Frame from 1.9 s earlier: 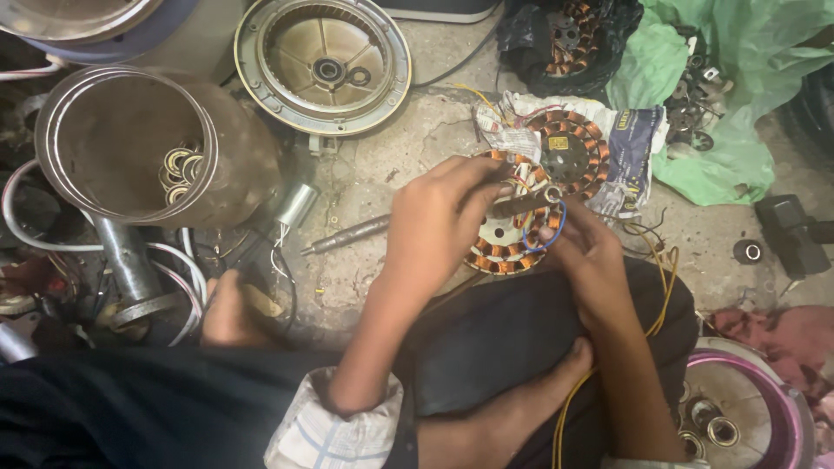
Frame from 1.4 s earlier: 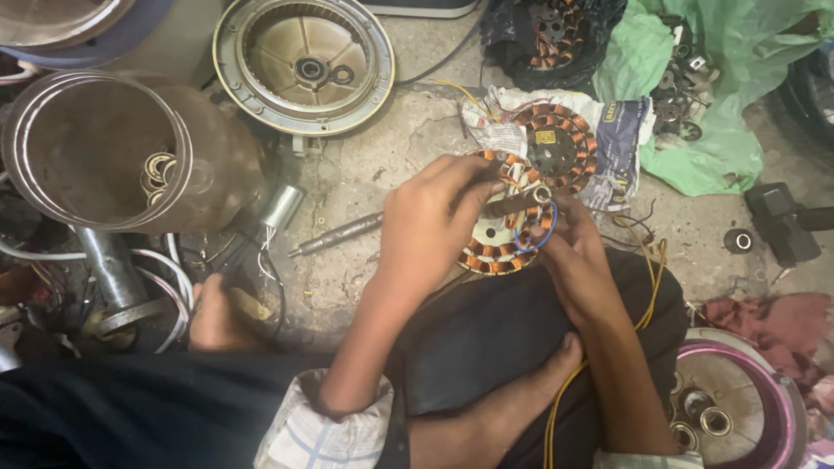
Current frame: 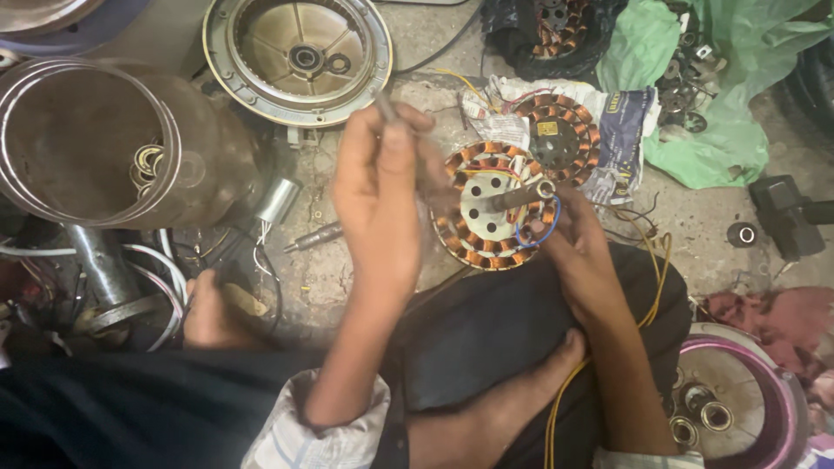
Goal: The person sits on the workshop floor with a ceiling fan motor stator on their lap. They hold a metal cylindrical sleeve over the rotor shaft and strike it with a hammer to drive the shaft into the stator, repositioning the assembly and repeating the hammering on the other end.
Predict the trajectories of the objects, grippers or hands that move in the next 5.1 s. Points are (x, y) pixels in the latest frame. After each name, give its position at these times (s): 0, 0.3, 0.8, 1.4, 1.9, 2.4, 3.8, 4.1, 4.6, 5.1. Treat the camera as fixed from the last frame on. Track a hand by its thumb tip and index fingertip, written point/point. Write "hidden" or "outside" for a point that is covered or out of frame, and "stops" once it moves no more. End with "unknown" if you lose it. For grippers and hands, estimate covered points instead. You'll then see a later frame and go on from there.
copper-wound fan stator with shaft: (493, 206) (494, 206) (487, 207) (487, 206) (490, 207) (489, 206) (469, 183) (467, 184) (471, 186) (477, 186)
thin steel punch rod: (401, 130) (427, 135) (370, 172) (430, 209) (443, 208) (443, 212) (470, 194) (471, 196) (473, 193) (476, 190)
left hand: (414, 132)/(433, 124) (430, 153)/(424, 116) (449, 154)/(469, 146) (453, 206)/(459, 202) (472, 195)/(459, 210) (463, 197)/(430, 208) (488, 193)/(470, 196) (492, 195)/(470, 191) (486, 196)/(471, 188) (483, 200)/(475, 190)
right hand: (536, 224)/(545, 189) (536, 225)/(544, 190) (532, 226)/(534, 187) (529, 230)/(532, 188) (529, 228)/(535, 187) (528, 228)/(533, 186) (511, 211)/(523, 169) (511, 214)/(524, 172) (513, 215)/(523, 170) (515, 214)/(530, 167)

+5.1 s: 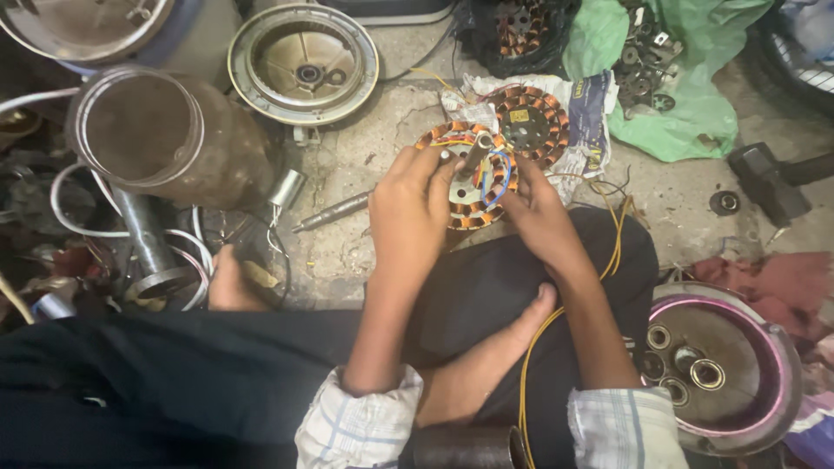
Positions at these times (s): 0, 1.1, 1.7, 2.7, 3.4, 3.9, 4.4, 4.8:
copper-wound fan stator with shaft: (467, 176) (466, 184) (466, 184) (469, 175) (632, 177) (612, 180) (460, 173) (455, 169)
thin steel punch rod: (444, 158) hidden hidden (386, 153) (376, 181) (402, 179) (398, 163) (389, 161)
dark metal cylindrical sleeve: (467, 447) (444, 135) (591, 26) (440, 235) stops
left hand: (450, 165)/(445, 159) (452, 164)/(457, 147) (461, 168)/(457, 155) (414, 146)/(417, 160) (398, 155)/(408, 165) (426, 177)/(423, 182) (410, 160)/(425, 173) (393, 154)/(412, 165)
right hand: (497, 193)/(509, 151) (453, 179)/(475, 84) (543, 134)/(656, 15) (479, 154)/(524, 140) (675, 150)/(585, 121) (634, 155)/(576, 141) (479, 137)/(487, 111) (467, 151)/(509, 111)

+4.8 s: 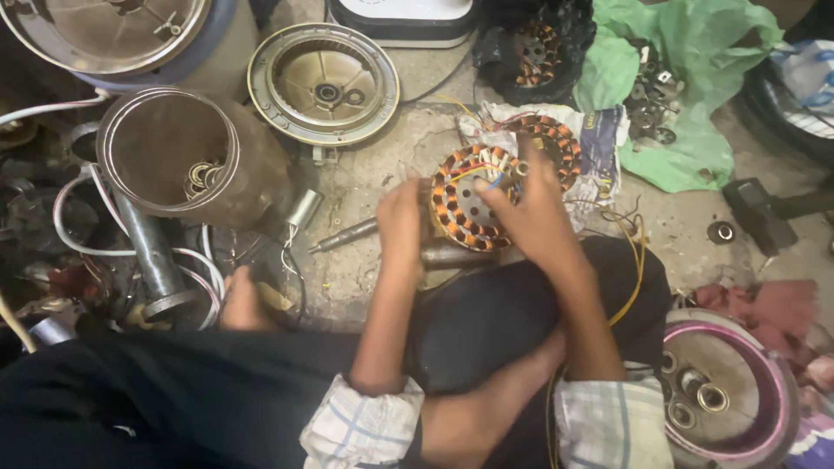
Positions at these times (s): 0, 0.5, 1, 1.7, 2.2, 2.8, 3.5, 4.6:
thin steel punch rod: (405, 182) (408, 184) (423, 174) (455, 190) (469, 213) (486, 190) (489, 183) (492, 186)
dark metal cylindrical sleeve: (456, 257) (456, 257) (450, 272) (458, 274) (454, 277) (641, 257) (607, 257) (563, 247)
left hand: (410, 176)/(428, 187) (403, 164)/(400, 138) (421, 171)/(395, 159) (469, 199)/(447, 182) (478, 220)/(475, 204) (480, 205)/(479, 191) (488, 202)/(481, 184) (492, 201)/(487, 186)
right hand: (488, 178)/(528, 140) (472, 299)/(486, 256) (460, 304)/(477, 261) (455, 305)/(472, 259) (451, 301)/(464, 258) (647, 300)/(635, 258) (601, 283)/(592, 244) (543, 275)/(573, 229)

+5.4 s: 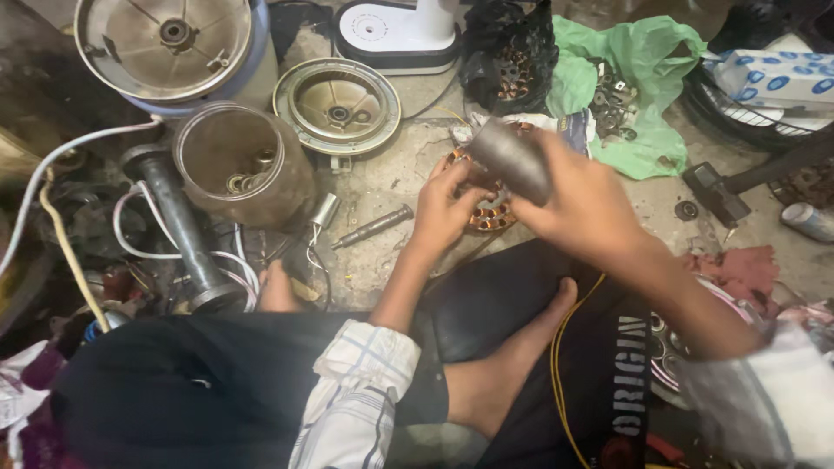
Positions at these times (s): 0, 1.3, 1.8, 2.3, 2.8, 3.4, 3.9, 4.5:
thin steel punch rod: hidden (477, 179) (480, 199) (479, 184) (492, 199) (491, 179) stops
dark metal cylindrical sleeve: (512, 162) (572, 203) (571, 206) (551, 210) (562, 209) (561, 215) (540, 195) (556, 193)
right hand: (509, 194)/(531, 122) (549, 234)/(588, 190) (548, 236)/(588, 195) (532, 241)/(572, 200) (539, 238)/(571, 201) (539, 242)/(566, 209) (524, 230)/(558, 187) (536, 224)/(572, 182)

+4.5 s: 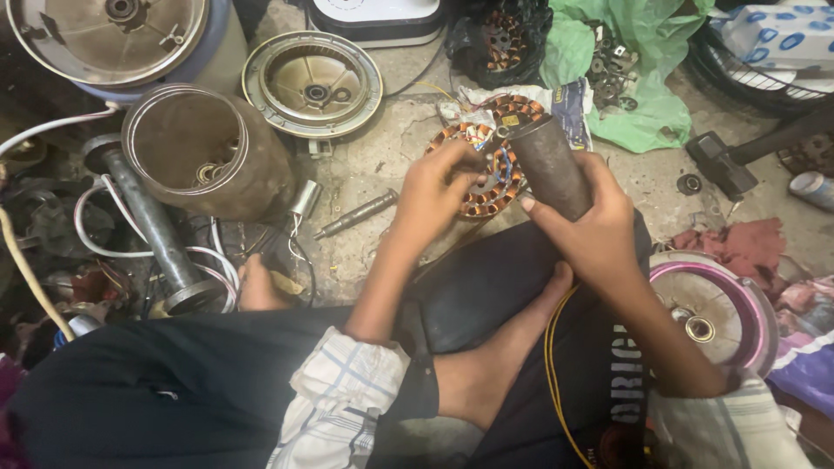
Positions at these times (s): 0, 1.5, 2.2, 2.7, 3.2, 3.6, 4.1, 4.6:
dark metal cylindrical sleeve: (550, 169) (540, 175) (538, 184) (531, 150) (535, 155) (516, 132) (517, 137) (562, 84)
right hand: (530, 204)/(568, 157) (521, 210)/(556, 164) (521, 215)/(557, 172) (513, 189)/(549, 134) (516, 194)/(551, 140) (508, 177)/(538, 106) (502, 181)/(531, 109) (532, 153)/(589, 83)

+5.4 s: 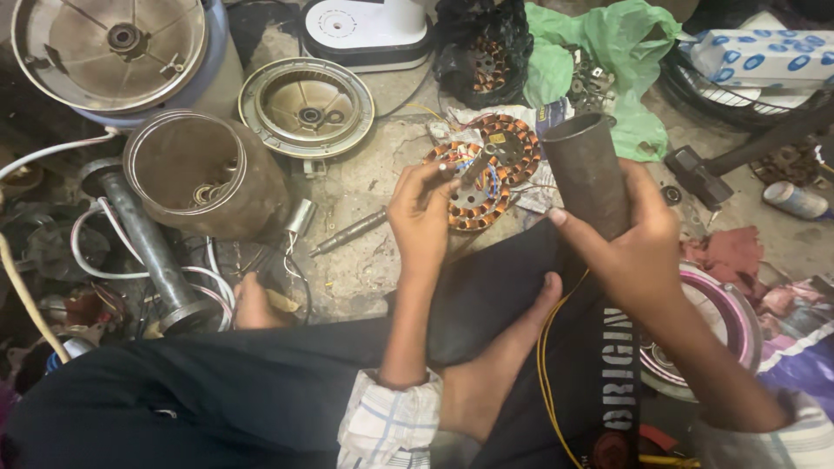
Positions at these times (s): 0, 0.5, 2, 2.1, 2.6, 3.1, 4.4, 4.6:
thin steel punch rod: (443, 169) (458, 180) (477, 180) (477, 181) hidden hidden (463, 186) (461, 186)
dark metal cylindrical sleeve: (588, 179) (570, 187) (548, 198) (548, 198) (517, 193) (503, 201) (516, 222) (518, 222)
left hand: (452, 185)/(448, 168) (463, 191)/(457, 179) (472, 190)/(469, 179) (472, 190)/(470, 180) (463, 194)/(461, 177) (455, 201)/(452, 191) (461, 195)/(461, 184) (458, 197)/(456, 186)
right hand: (559, 214)/(596, 166) (544, 222)/(585, 171) (527, 234)/(564, 184) (527, 235)/(563, 184) (501, 230)/(538, 176) (495, 241)/(529, 183) (505, 256)/(536, 208) (506, 257)/(535, 210)

